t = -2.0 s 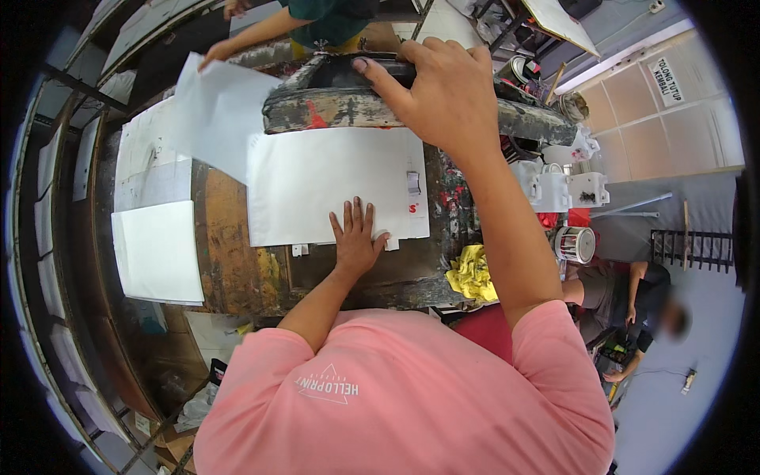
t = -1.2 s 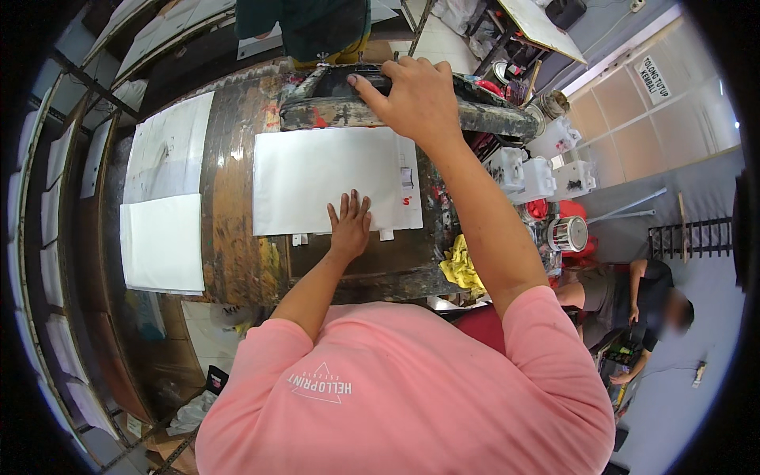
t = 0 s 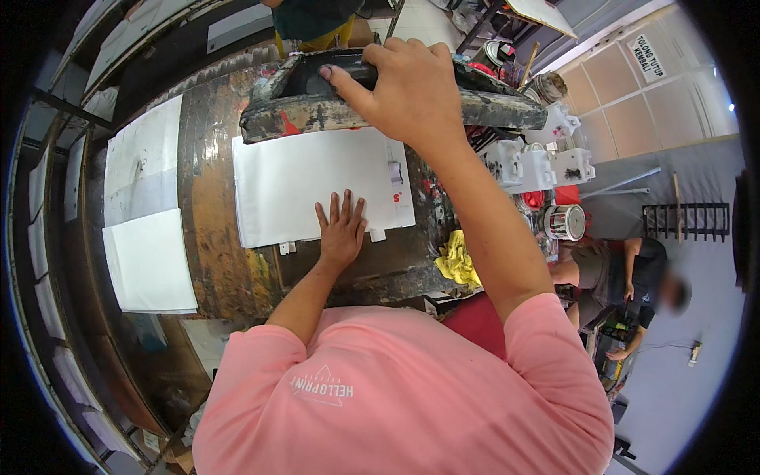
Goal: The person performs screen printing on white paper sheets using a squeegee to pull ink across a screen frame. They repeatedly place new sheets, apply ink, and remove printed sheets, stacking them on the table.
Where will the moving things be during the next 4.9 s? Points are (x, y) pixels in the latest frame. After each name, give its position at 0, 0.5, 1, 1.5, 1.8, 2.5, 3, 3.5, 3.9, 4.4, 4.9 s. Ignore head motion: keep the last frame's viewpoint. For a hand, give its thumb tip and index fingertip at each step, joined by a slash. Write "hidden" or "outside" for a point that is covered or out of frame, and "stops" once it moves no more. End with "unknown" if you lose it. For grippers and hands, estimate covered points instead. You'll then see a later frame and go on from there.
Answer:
ink-stained screen printing frame: (380, 95) (380, 97) (372, 143) (376, 146) (374, 140) (352, 92) (353, 89) (370, 125) (374, 144) (374, 146) (379, 139)
small black squeegee: (366, 74) (361, 72) (376, 211) (364, 123) (379, 185) (384, 78) (375, 77) (367, 141) (362, 115) (365, 159) (377, 195)
white paper sheet: (323, 186) (321, 182) (273, 187) (273, 187) (273, 187) (318, 185) (309, 181) (205, 203) (205, 203) hidden hidden
left hand: (364, 222)/(360, 199) (356, 212)/(343, 185) (283, 228)/(313, 240) (294, 231)/(326, 239) (287, 235)/(314, 237) (310, 243)/(270, 229) (270, 210)/(236, 203) (257, 231)/(289, 193) (287, 229)/(313, 242) (291, 235)/(317, 245) (270, 224)/(306, 225)
right hand: (330, 82)/(372, 66) (327, 86)/(368, 62) (375, 224)/(366, 209) (362, 131)/(355, 117) (376, 200)/(370, 183) (352, 82)/(385, 66) (337, 78)/(378, 66) (350, 150)/(370, 121) (366, 123)/(357, 110) (368, 167)/(358, 152) (356, 208)/(369, 184)

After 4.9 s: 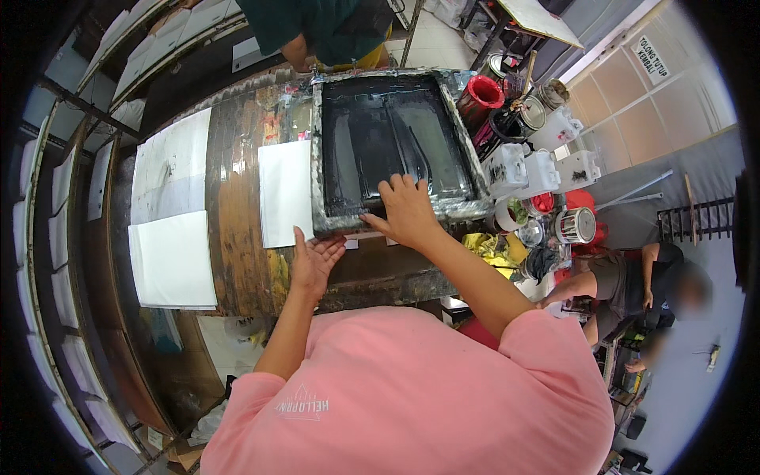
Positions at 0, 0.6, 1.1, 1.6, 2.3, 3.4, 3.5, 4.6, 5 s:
ink-stained screen printing frame: (394, 148) (373, 90) (376, 102) (386, 105) (394, 105) (378, 99) (375, 99) (375, 105) (374, 107)
small black squeegee: (392, 199) (382, 67) (370, 81) (371, 86) (368, 85) (375, 79) (371, 78) (378, 93) (376, 94)
white paper sheet: (289, 194) (337, 187) (321, 184) (262, 159) (262, 159) hidden hidden hidden hidden
white paper sheet: hidden hidden hidden (362, 186) (350, 195) (342, 189) stops
left hand: (293, 225)/(326, 230) (323, 252)/(286, 235) (295, 198)/(259, 190) (375, 230)/(367, 208) (396, 214)/(391, 206) (382, 227)/(372, 203) (380, 224)/(370, 201) (273, 207)/(266, 200) (274, 204)/(262, 198)
right hand: (372, 211)/(384, 189) (346, 71)/(384, 61) (342, 86)/(379, 74) (344, 91)/(382, 78) (342, 87)/(379, 75) (343, 83)/(379, 71) (342, 83)/(378, 71) (349, 95)/(383, 84) (349, 97)/(384, 87)

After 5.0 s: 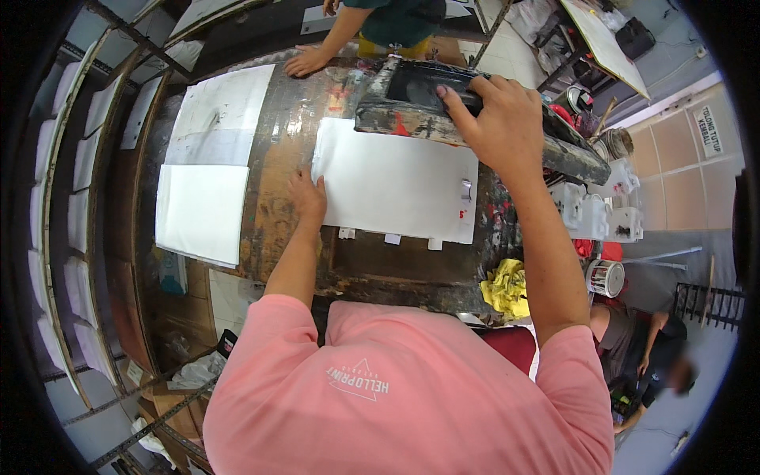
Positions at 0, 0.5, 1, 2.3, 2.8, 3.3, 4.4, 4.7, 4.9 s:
ink-stained screen printing frame: (465, 113) (474, 116) (465, 110) (452, 160) (462, 132) (459, 97) (472, 111) (479, 106) (480, 109)
small black squeegee: (470, 100) (470, 92) (477, 91) (446, 132) (467, 154) (494, 82) (469, 95) (479, 85) (478, 87)
white paper sheet: (395, 180) (397, 184) (393, 179) (361, 179) (361, 179) (394, 179) (336, 178) (313, 159) (313, 159)
white paper sheet: hidden hidden hidden hidden hidden hidden (447, 196) (409, 180) (403, 185)
left hand: (323, 175)/(312, 166) (418, 227)/(414, 202) (422, 228)/(416, 201) (362, 220)/(390, 239) (375, 203)/(395, 180) (372, 233)/(337, 211) (294, 193)/(272, 178) (419, 236)/(424, 213) (421, 236)/(423, 214)
right hand: (445, 96)/(479, 95) (441, 88)/(476, 84) (447, 88)/(475, 79) (446, 147)/(442, 135) (441, 156)/(469, 143) (463, 73)/(491, 71) (442, 90)/(477, 92) (450, 78)/(486, 79) (451, 81)/(486, 81)

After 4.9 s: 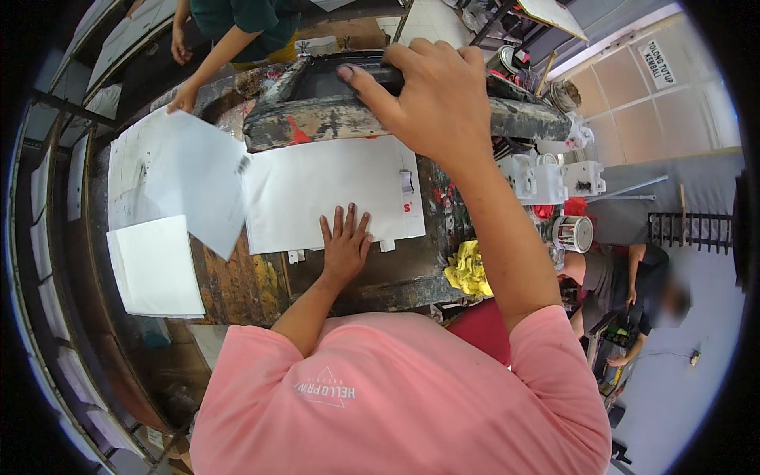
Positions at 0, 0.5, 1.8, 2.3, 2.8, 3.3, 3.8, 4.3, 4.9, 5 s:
ink-stained screen printing frame: (392, 104) (394, 138) (389, 146) (385, 93) (382, 98) (380, 112) (393, 102) (402, 114) (382, 150) (382, 151)
small black squeegee: (385, 78) (383, 174) (387, 205) (386, 65) (383, 75) (382, 93) (379, 72) (376, 100) (383, 219) (381, 203)
white paper sheet: (335, 194) (270, 192) (270, 192) (327, 187) (324, 190) (319, 213) (224, 213) (224, 213) (224, 213) hidden
white paper sheet: hidden hidden hidden hidden hidden hidden (346, 182) (277, 193) stops
left hand: (369, 236)/(365, 212) (259, 234)/(308, 223) (281, 230)/(319, 230) (314, 240)/(277, 222) (317, 244)/(271, 229) (284, 212)/(248, 203) (358, 240)/(355, 218) (324, 231)/(310, 189) (293, 234)/(329, 241) (295, 236)/(327, 245)
right hand: (348, 82)/(394, 67) (376, 187)/(375, 160) (365, 220)/(383, 196) (347, 72)/(396, 59) (344, 79)/(390, 63) (348, 98)/(389, 79) (343, 77)/(392, 63) (342, 119)/(386, 88) (382, 229)/(372, 213) (377, 213)/(369, 198)

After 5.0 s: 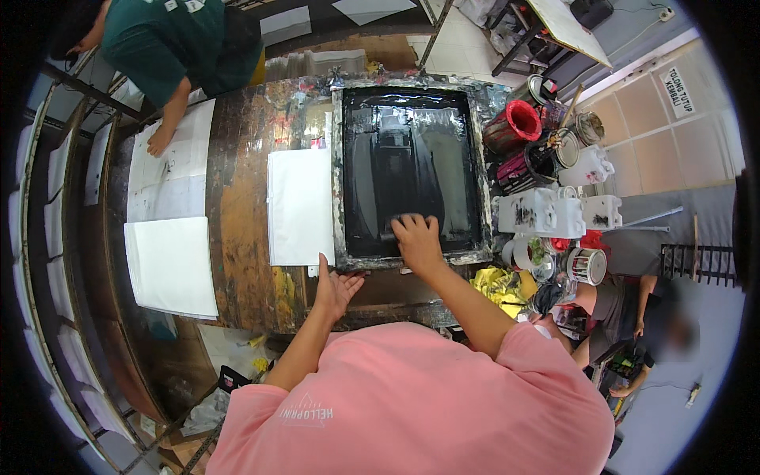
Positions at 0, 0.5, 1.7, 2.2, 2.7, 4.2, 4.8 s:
ink-stained screen printing frame: (410, 175) (409, 171) (428, 126) (419, 138) (430, 135) (423, 131) (421, 147)
small black squeegee: (405, 227) (405, 179) (429, 98) (428, 117) (441, 119) (424, 105) (432, 126)
white paper sheet: (304, 208) (304, 208) (355, 208) (352, 215) (357, 215) (132, 203) (132, 203)
left hand: (318, 251)/(348, 262) (316, 256)/(344, 261) (330, 243)/(294, 225) (316, 236)/(287, 224) (294, 236)/(281, 229) (394, 277)/(379, 229) (402, 283)/(379, 239)
right hand: (401, 236)/(394, 221) (406, 194)/(400, 179) (396, 95)/(436, 91) (400, 118)/(436, 107) (406, 114)/(442, 106) (396, 106)/(426, 85) (396, 129)/(433, 111)

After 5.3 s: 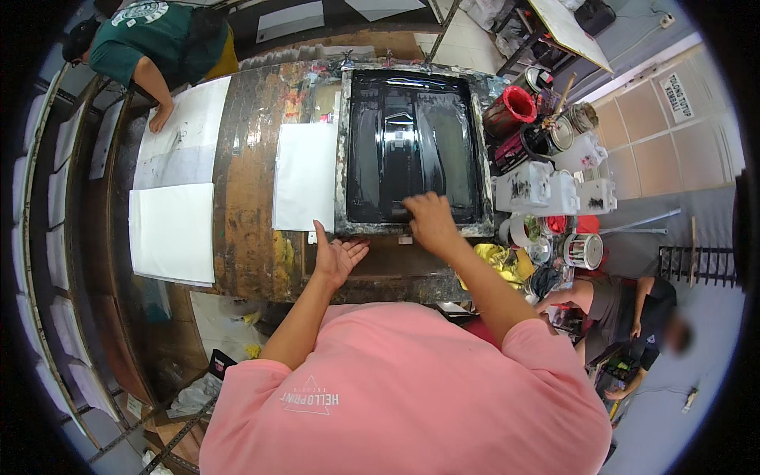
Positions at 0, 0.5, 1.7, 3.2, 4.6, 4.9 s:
ink-stained screen printing frame: (412, 152) (414, 155) (412, 83) (426, 103) (412, 147) (409, 147)
small black squeegee: (413, 210) (404, 137) (444, 69) (424, 87) (414, 110) (406, 99)
white paper sheet: (309, 177) (309, 177) (349, 178) (105, 150) stops
white paper sheet: hidden hidden hidden (366, 179) (309, 178) (309, 178)
left hand: (312, 218)/(342, 237) (324, 222)/(355, 239) (348, 231)/(308, 208) (397, 261)/(388, 219) (320, 220)/(353, 230) (321, 229)/(351, 234)
right hand: (414, 220)/(406, 203) (402, 147)/(397, 134) (413, 59)/(443, 61) (397, 83)/(429, 80) (414, 121)/(407, 106) (406, 108)/(400, 93)

